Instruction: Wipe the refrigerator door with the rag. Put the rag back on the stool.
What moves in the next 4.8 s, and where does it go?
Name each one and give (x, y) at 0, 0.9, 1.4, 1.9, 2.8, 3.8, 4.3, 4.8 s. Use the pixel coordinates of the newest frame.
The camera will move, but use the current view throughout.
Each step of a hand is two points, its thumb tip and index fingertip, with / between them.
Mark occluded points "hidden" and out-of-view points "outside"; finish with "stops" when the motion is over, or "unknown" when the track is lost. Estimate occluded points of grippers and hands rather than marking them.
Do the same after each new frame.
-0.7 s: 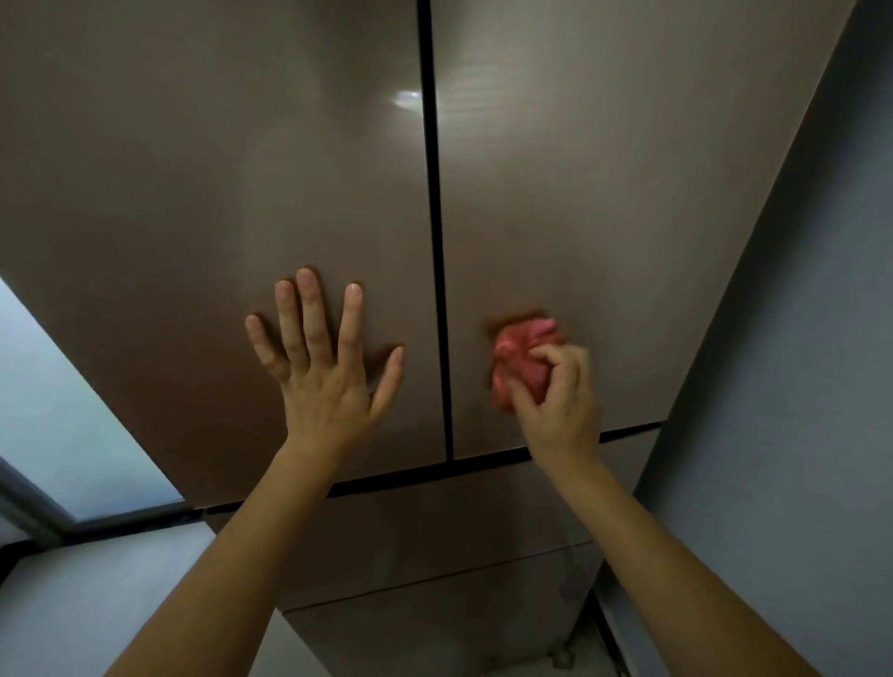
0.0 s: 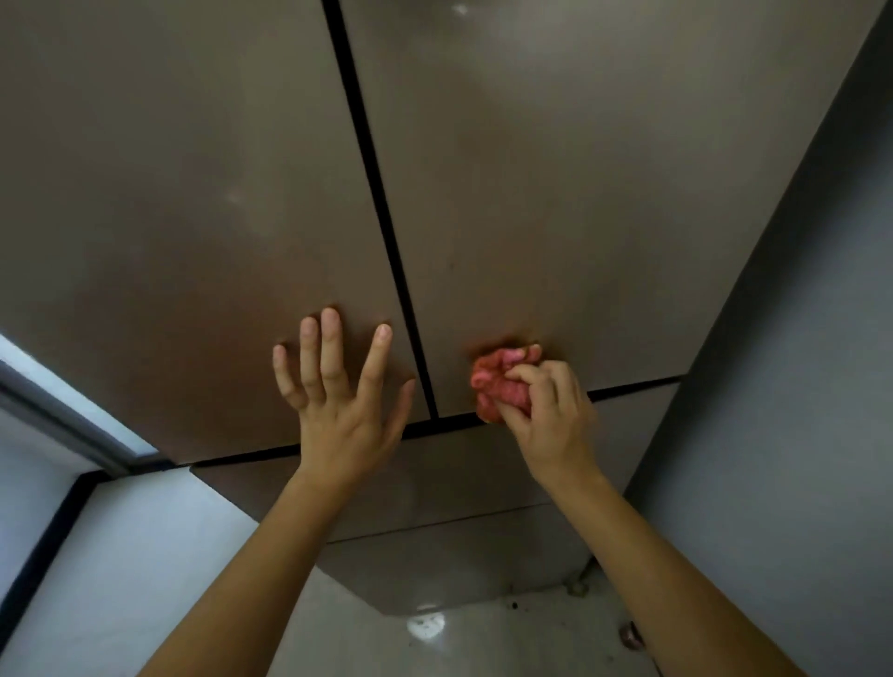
red rag: (504, 381) outside hidden hidden hidden hidden hidden hidden
left hand: (405, 373)/(375, 321) (635, 645)/(636, 553) outside unknown
right hand: (494, 394)/(517, 370) outside unknown

